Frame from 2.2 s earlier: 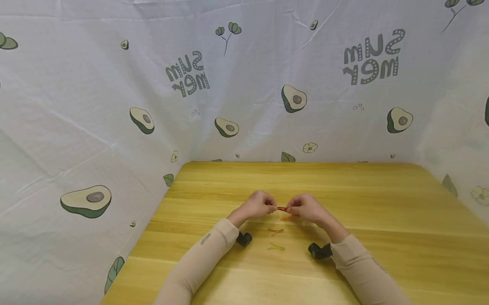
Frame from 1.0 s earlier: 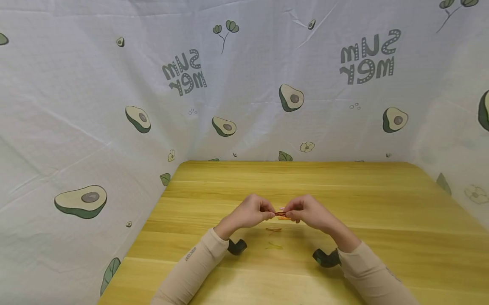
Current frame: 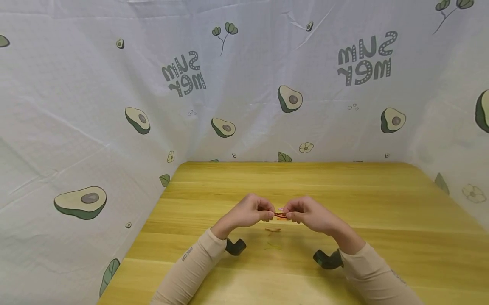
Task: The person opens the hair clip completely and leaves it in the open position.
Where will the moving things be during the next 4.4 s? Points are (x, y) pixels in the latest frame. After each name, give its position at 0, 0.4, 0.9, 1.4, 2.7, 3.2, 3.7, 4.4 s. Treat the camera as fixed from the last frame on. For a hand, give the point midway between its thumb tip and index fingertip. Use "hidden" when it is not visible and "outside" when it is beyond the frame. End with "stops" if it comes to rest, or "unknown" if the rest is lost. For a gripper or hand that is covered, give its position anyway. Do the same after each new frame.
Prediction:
brown hair clip: (280, 215) (280, 215) (281, 217) (281, 225) (277, 247) (276, 256) (274, 261) (275, 261)
left hand: (283, 218) (284, 218) (284, 219) (282, 227) (279, 248) (276, 257) (275, 261) (275, 261)
right hand: (295, 219) (296, 218) (297, 220) (297, 228) (294, 250) (292, 258) (292, 264) (293, 263)

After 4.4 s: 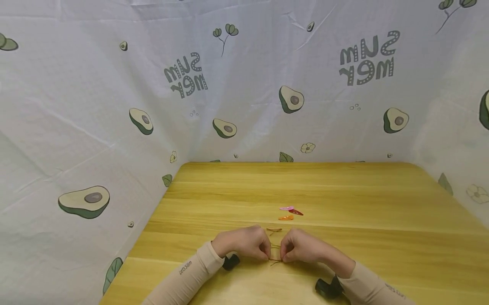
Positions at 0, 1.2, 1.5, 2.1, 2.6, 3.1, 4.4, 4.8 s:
left hand: (276, 261) (277, 263) (277, 262) (279, 254) (281, 237) (285, 220) (289, 210) (290, 211)
right hand: (293, 263) (294, 265) (293, 264) (293, 260) (291, 244) (300, 225) (303, 208) (302, 210)

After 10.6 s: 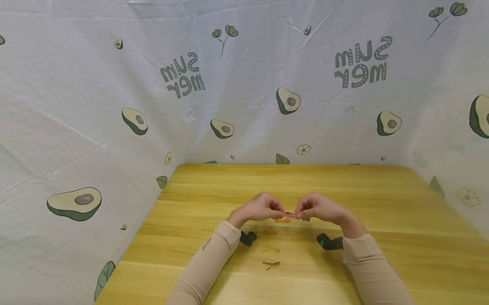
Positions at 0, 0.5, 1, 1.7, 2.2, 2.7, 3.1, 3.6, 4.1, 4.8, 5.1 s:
pink hair clip: (290, 215) (292, 223) (294, 226) (293, 229) (293, 231) stops
left hand: (294, 218) (296, 225) (297, 228) (297, 230) (296, 232) (295, 234) (295, 235) (294, 235) (294, 234) (289, 222) (287, 220)
right hand: (306, 219) (310, 225) (311, 229) (310, 233) (309, 234) (308, 236) (308, 237) (308, 237) (308, 235) (305, 220) (302, 218)

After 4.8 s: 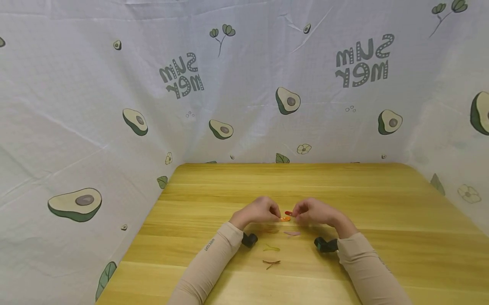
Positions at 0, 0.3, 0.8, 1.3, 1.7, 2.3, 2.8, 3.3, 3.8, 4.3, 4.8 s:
orange hair clip: (285, 219) (285, 219) (285, 219) (285, 219) (282, 219) (281, 220) (281, 220) (283, 216) (282, 208) (281, 204) (281, 203)
left hand: (289, 222) (287, 221) (284, 222) (283, 222) (283, 223) (283, 224) (282, 224) (284, 221) (284, 212) (285, 207) (285, 207)
right hand: (305, 221) (302, 218) (300, 218) (299, 219) (299, 221) (299, 223) (300, 224) (299, 219) (296, 213) (296, 207) (296, 207)

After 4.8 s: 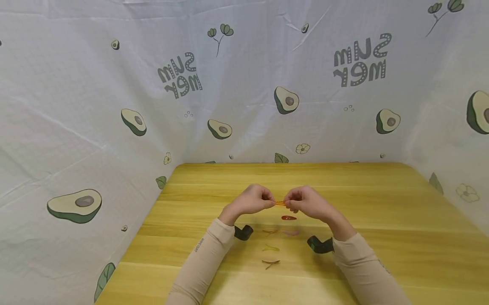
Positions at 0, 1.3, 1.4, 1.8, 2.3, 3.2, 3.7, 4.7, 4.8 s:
orange hair clip: (280, 203) (282, 206) (281, 205) (283, 206) (284, 209) (285, 217) (287, 223) (293, 241) (293, 242)
left hand: (284, 207) (285, 209) (285, 208) (285, 209) (286, 212) (287, 220) (289, 224) (293, 241) (293, 242)
right hand: (295, 206) (296, 210) (297, 209) (297, 209) (299, 211) (301, 221) (302, 226) (307, 245) (308, 245)

